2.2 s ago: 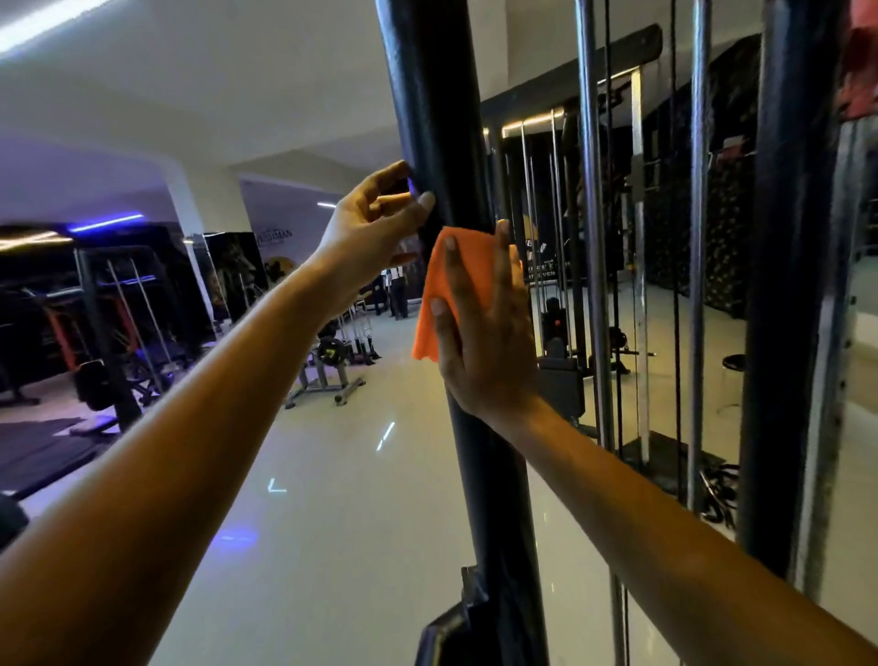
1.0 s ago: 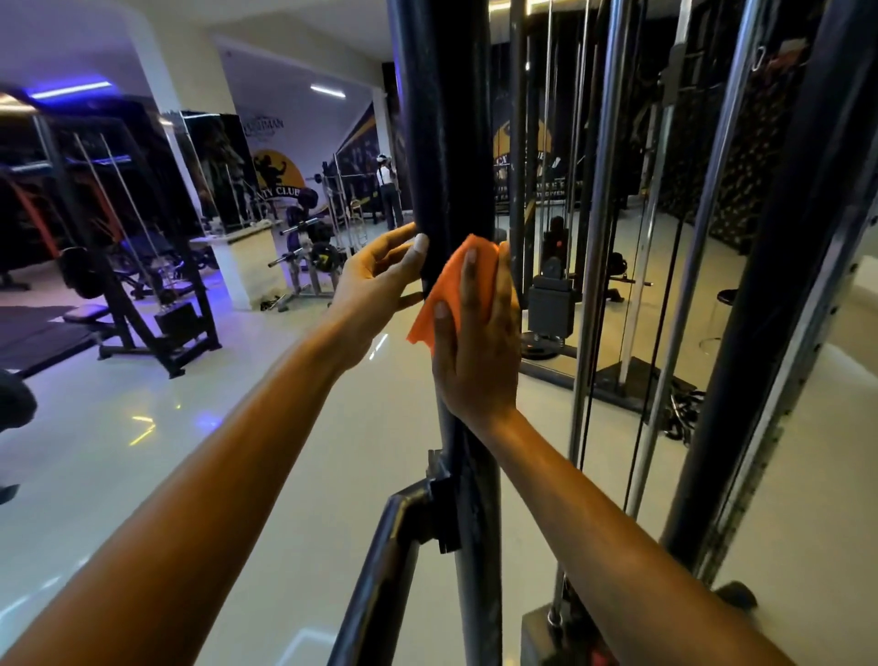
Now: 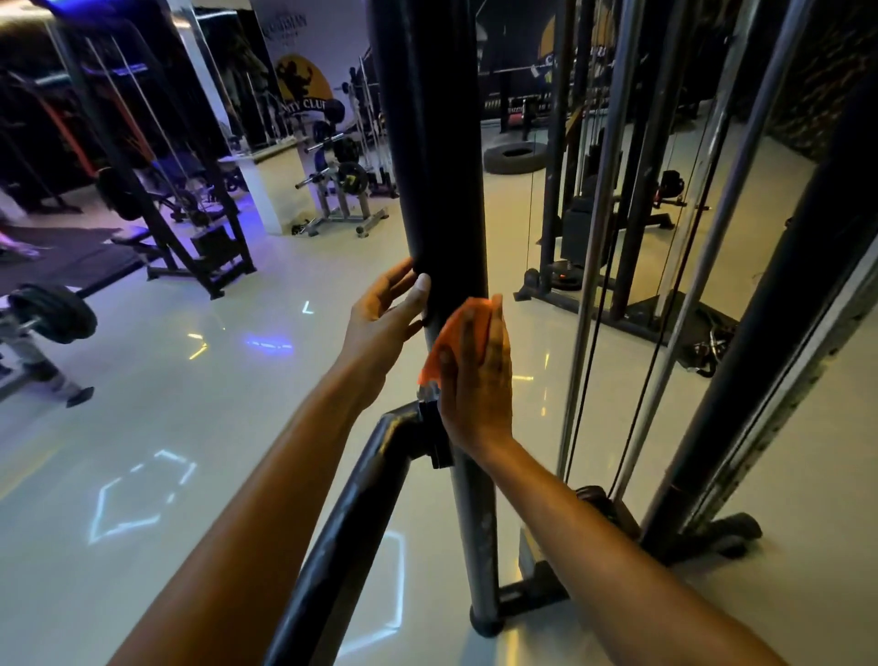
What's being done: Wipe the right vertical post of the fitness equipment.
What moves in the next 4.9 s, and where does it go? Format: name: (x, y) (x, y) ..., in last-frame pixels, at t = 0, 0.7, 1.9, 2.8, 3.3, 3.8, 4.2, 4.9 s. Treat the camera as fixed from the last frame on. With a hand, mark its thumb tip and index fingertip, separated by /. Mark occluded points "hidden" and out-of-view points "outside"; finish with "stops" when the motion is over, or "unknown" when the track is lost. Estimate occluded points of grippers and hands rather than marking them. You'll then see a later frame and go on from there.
orange cleaning cloth: (460, 334) (460, 345) (476, 420) (478, 429) (480, 470) (479, 505) (478, 512) (476, 519)
left hand: (425, 285)/(418, 263) (433, 324)/(424, 307) (443, 366)/(432, 345) (449, 401)/(427, 372) (455, 430)/(432, 398) (458, 464)/(433, 463) (464, 481)/(455, 465) (461, 498)/(454, 484)
right hand: (431, 355)/(479, 306) (440, 366)/(479, 318) (458, 438)/(496, 394) (459, 452)/(492, 406) (468, 489)/(486, 450) (468, 515)/(490, 491) (468, 521)/(491, 497) (463, 528)/(485, 506)

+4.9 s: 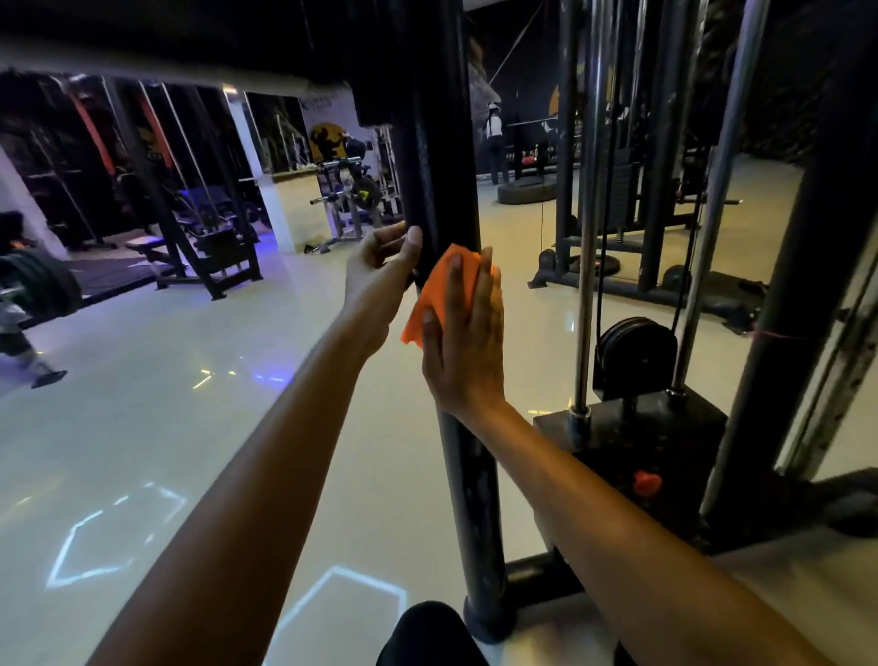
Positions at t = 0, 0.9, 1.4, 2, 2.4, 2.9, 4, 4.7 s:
orange cleaning cloth: (447, 288) (469, 426) (472, 459) (472, 474) (475, 500) (478, 512) (484, 523) (484, 562)
left hand: (417, 231)/(412, 235) (433, 319)/(421, 310) (440, 382)/(431, 369) (446, 429)/(439, 415) (447, 448)/(438, 435) (445, 457)/(443, 443) (456, 519)/(455, 500) (462, 546)/(458, 527)
right hand: (425, 308)/(461, 258) (457, 449)/(481, 400) (463, 481)/(488, 435) (460, 492)/(489, 452) (463, 518)/(493, 481) (468, 527)/(494, 489) (467, 544)/(486, 509) (471, 583)/(496, 552)

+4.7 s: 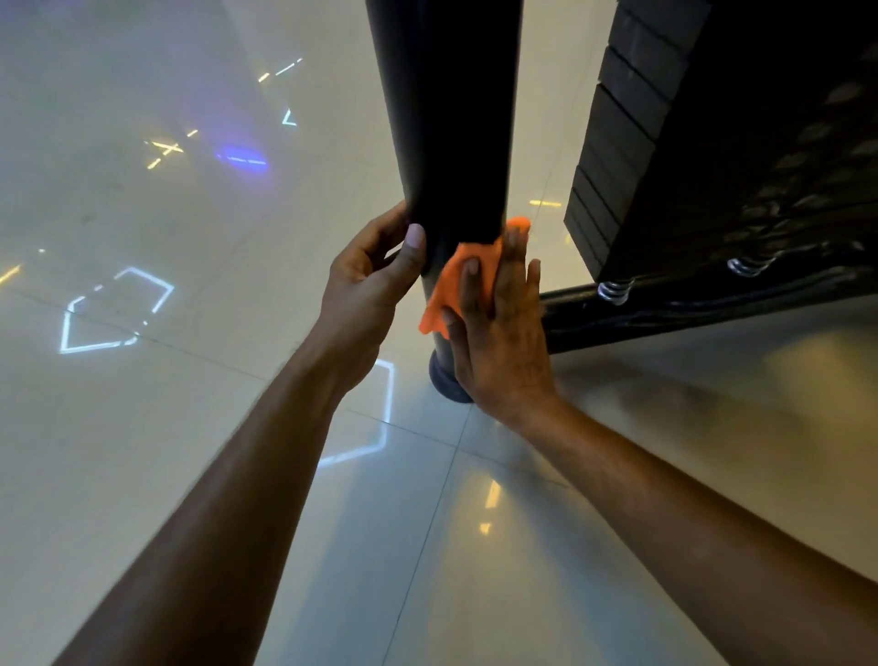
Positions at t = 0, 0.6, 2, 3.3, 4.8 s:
orange cleaning cloth: (466, 275) (475, 312) (565, 311) (538, 316) (557, 314)
left hand: (420, 234)/(418, 212) (434, 270)/(428, 249) (469, 329)/(432, 290) (467, 328)/(432, 293) (480, 337)/(440, 315)
right hand: (440, 314)/(492, 248) (457, 346)/(493, 285) (562, 331)/(565, 286) (502, 324)/(518, 283) (528, 335)/(522, 292)

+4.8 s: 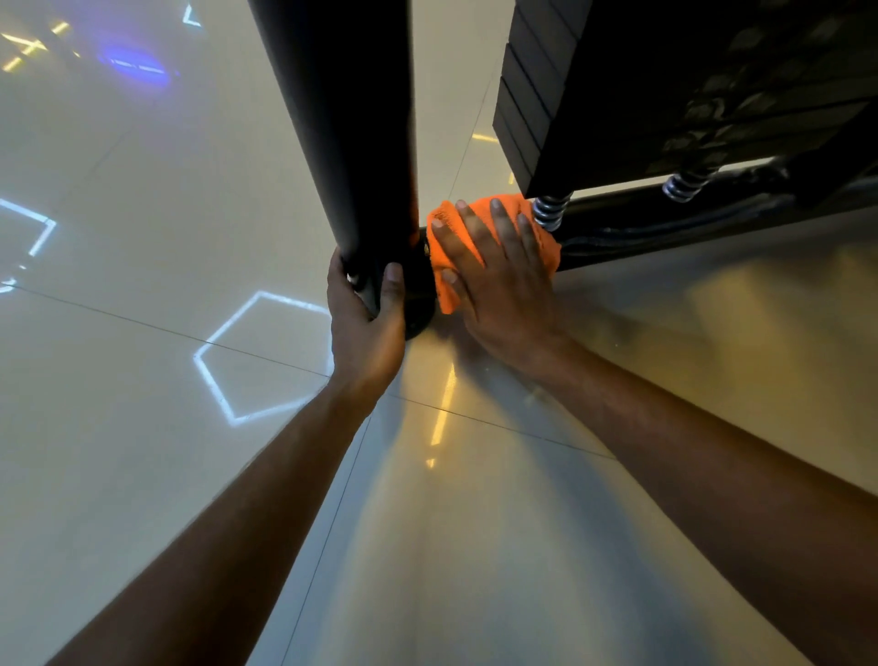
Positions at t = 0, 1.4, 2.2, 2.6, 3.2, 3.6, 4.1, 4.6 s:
orange cleaning cloth: (483, 240) (626, 221) (616, 222) (632, 223) (679, 247) (747, 237) (751, 200) (742, 190)
left hand: (394, 267)/(350, 241) (522, 227)/(519, 212) (524, 232)/(524, 206) (550, 245)/(517, 209) (597, 277)/(584, 256) (675, 253)/(655, 217) (671, 221)/(652, 179) (657, 212)/(649, 179)
right hand: (450, 264)/(445, 215) (603, 237)/(619, 190) (591, 245)/(604, 193) (620, 239)/(628, 189) (667, 261)/(661, 218) (729, 248)/(734, 201) (727, 212)/(751, 167) (719, 197)/(725, 162)

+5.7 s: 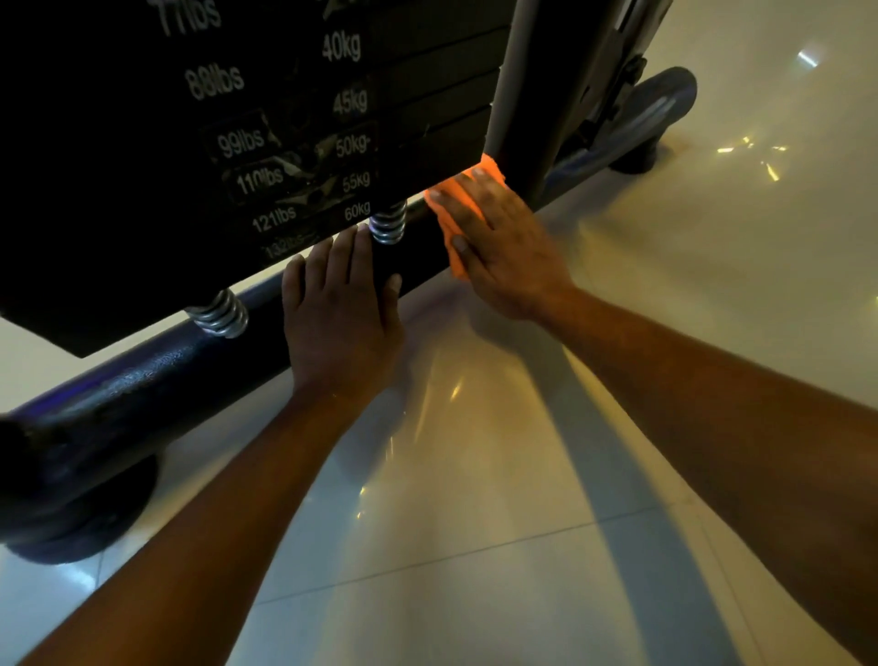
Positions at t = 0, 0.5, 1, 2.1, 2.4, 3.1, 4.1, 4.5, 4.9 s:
orange cleaning cloth: (461, 207) (469, 218) (550, 244) (561, 177) (575, 162) (570, 167) (636, 128) (645, 114) (655, 104)
left hand: (384, 273)/(349, 225) (388, 287)/(352, 237) (479, 273)/(474, 224) (508, 208)/(465, 172) (511, 203)/(467, 170) (517, 209)/(473, 168) (594, 137)/(564, 123) (601, 158)/(560, 122) (601, 150)/(546, 133)
right hand: (453, 230)/(444, 180) (459, 239)/(447, 189) (544, 242)/(529, 212) (537, 201)/(552, 146) (562, 177)/(558, 128) (559, 185)/(550, 140) (630, 140)/(628, 104) (627, 136)/(621, 98) (642, 114)/(628, 85)

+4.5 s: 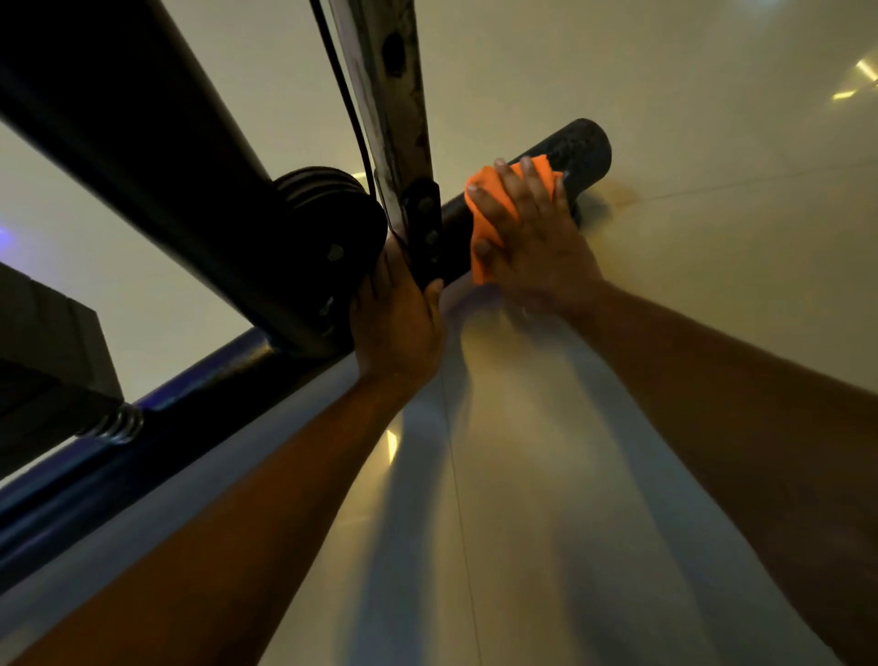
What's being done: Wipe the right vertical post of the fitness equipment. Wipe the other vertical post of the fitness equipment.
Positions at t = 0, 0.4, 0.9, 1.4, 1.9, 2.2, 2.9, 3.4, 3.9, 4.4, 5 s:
orange cleaning cloth: (506, 206) (520, 190) (499, 196) (550, 179) (560, 154) (561, 148) (563, 153) (589, 256) outside hidden hidden
left hand: (435, 277)/(385, 235) (447, 258)/(378, 243) (457, 248)/(382, 239) (516, 303)/(494, 259) (513, 216)/(481, 179) (513, 216)/(479, 177) (514, 217)/(487, 175) (510, 277)/(501, 236) (556, 298)/(534, 222) unknown
right hand: (480, 238)/(479, 186) (498, 208)/(489, 167) (481, 217)/(467, 186) (536, 178)/(523, 150) (545, 169)/(534, 149) (547, 153)/(535, 143) (551, 147)/(537, 134) (580, 243)/(561, 222) outside/(751, 253) unknown

